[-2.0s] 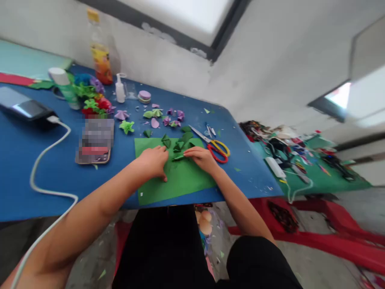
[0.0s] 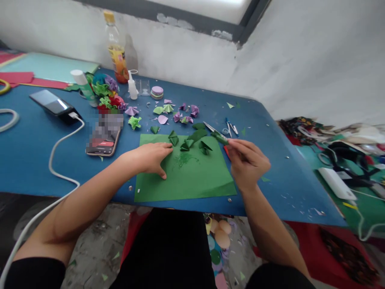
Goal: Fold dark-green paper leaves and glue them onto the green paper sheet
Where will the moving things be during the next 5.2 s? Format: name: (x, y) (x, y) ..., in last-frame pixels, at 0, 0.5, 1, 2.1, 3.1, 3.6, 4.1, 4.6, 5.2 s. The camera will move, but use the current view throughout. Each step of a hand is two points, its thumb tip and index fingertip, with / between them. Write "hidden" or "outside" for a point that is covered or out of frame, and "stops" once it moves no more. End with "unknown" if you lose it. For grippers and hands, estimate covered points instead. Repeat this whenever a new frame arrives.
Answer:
green paper sheet: (183, 169) (178, 168) (185, 166) (179, 163) (173, 171) (182, 163) (187, 163) (184, 159) (183, 157)
thin green pen-like stick: (221, 139) (187, 159) (182, 148) (196, 136) (179, 163) hidden hidden hidden hidden
left hand: (163, 176)/(173, 150) (162, 150)/(156, 133) (159, 175)/(159, 168) (128, 159)/(131, 142) (149, 142)/(135, 154) (185, 156)/(178, 162) (194, 157)/(187, 160) (207, 159)/(200, 156) (200, 165)/(198, 149)
right hand: (225, 145)/(220, 141) (202, 159)/(195, 159) (186, 150)/(184, 146) (195, 133)/(198, 130) (187, 159)/(183, 157) (188, 140)/(181, 136) (206, 130)/(200, 125) (204, 149)/(196, 143) (192, 147)/(184, 142)

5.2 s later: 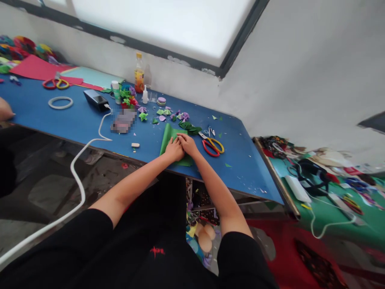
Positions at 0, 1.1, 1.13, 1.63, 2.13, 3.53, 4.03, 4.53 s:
green paper sheet: (175, 146) (173, 148) (173, 148) (171, 148) (172, 149) (181, 150) (182, 141) (178, 136)
left hand: (185, 148)/(185, 139) (165, 132)/(166, 129) (165, 133)/(167, 130) (166, 136)/(164, 130) (171, 136)/(173, 134) (167, 152)/(173, 150) (170, 134)/(171, 134) (162, 131)/(162, 129)

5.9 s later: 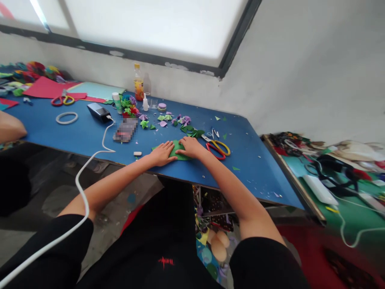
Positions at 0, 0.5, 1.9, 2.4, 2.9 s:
green paper sheet: (176, 151) (179, 160) (170, 145) (159, 156) (162, 158)
left hand: (177, 158)/(174, 145) (176, 167)/(175, 152) (168, 150)/(168, 153) (161, 144)/(171, 153) (168, 157)/(171, 151)
right hand: (176, 152)/(178, 145) (185, 157)/(184, 146) (163, 147)/(161, 135) (162, 161)/(156, 144) (164, 166)/(159, 147)

